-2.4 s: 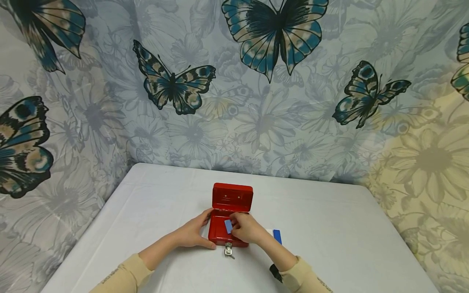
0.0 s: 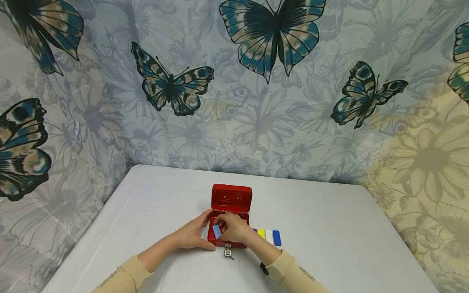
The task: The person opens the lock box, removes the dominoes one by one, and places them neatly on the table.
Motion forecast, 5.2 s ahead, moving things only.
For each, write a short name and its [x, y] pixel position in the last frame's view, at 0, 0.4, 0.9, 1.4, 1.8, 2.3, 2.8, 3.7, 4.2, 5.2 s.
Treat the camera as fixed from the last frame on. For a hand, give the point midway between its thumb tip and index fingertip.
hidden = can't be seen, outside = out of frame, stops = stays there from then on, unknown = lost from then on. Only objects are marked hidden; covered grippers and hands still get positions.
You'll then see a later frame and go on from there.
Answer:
light blue domino: [217, 231] [218, 231] [219, 230] [221, 228] [223, 226] [227, 224] [235, 224] [257, 225] [267, 226] [284, 232]
right hand: [223, 234] [224, 234] [224, 233] [226, 231] [227, 229] [232, 226] [240, 224] [261, 225] [273, 227] [290, 234]

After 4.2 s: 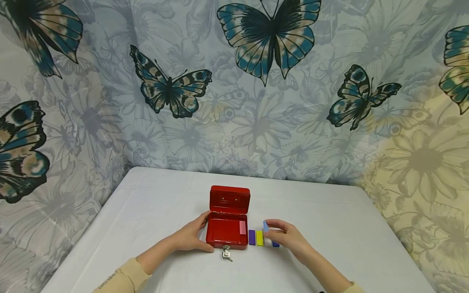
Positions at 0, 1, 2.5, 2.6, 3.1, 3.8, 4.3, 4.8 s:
light blue domino: [265, 227] [282, 233] [284, 237] stops
right hand: [271, 228] [288, 234] [288, 239] [289, 240] [288, 240] [289, 239] [291, 238] [292, 236]

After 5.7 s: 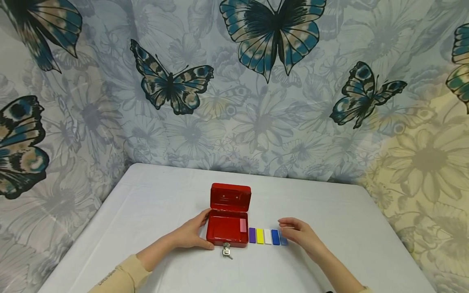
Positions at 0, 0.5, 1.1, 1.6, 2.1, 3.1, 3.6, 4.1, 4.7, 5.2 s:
pink domino: [243, 225] [243, 225] [243, 225] [243, 225] [243, 225] hidden hidden hidden [233, 227] [228, 228]
right hand: [286, 226] [276, 222] [262, 220] [252, 220] [245, 223] [238, 227] [234, 228] [234, 227] [238, 226] [236, 229]

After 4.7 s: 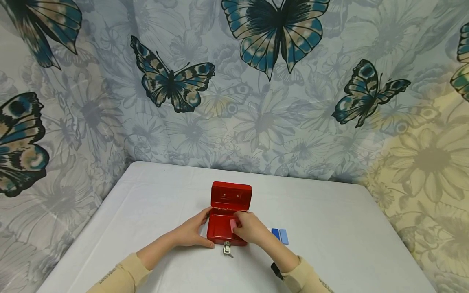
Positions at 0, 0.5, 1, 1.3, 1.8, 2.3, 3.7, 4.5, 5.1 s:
pink domino: [234, 225] [228, 227] [225, 229] [223, 229] [218, 230] [217, 230] [217, 228] [219, 227] [222, 226]
right hand: [239, 225] [236, 228] [234, 230] [231, 230] [227, 230] [223, 231] [223, 231] [225, 230] [227, 228]

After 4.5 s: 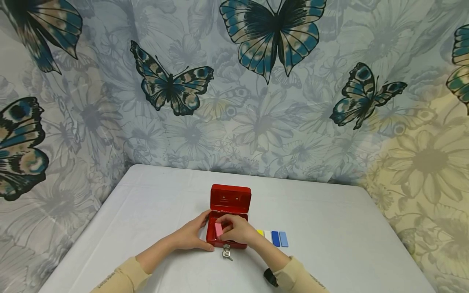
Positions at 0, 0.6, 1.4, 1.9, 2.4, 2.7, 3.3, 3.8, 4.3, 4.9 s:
pink domino: [218, 230] [221, 228] [232, 227] [242, 227] [252, 227] [259, 229] [276, 230] [290, 232] [294, 235] [292, 238]
right hand: [224, 232] [226, 230] [237, 228] [246, 228] [257, 227] [264, 229] [282, 231] [295, 233] [301, 237] [298, 240]

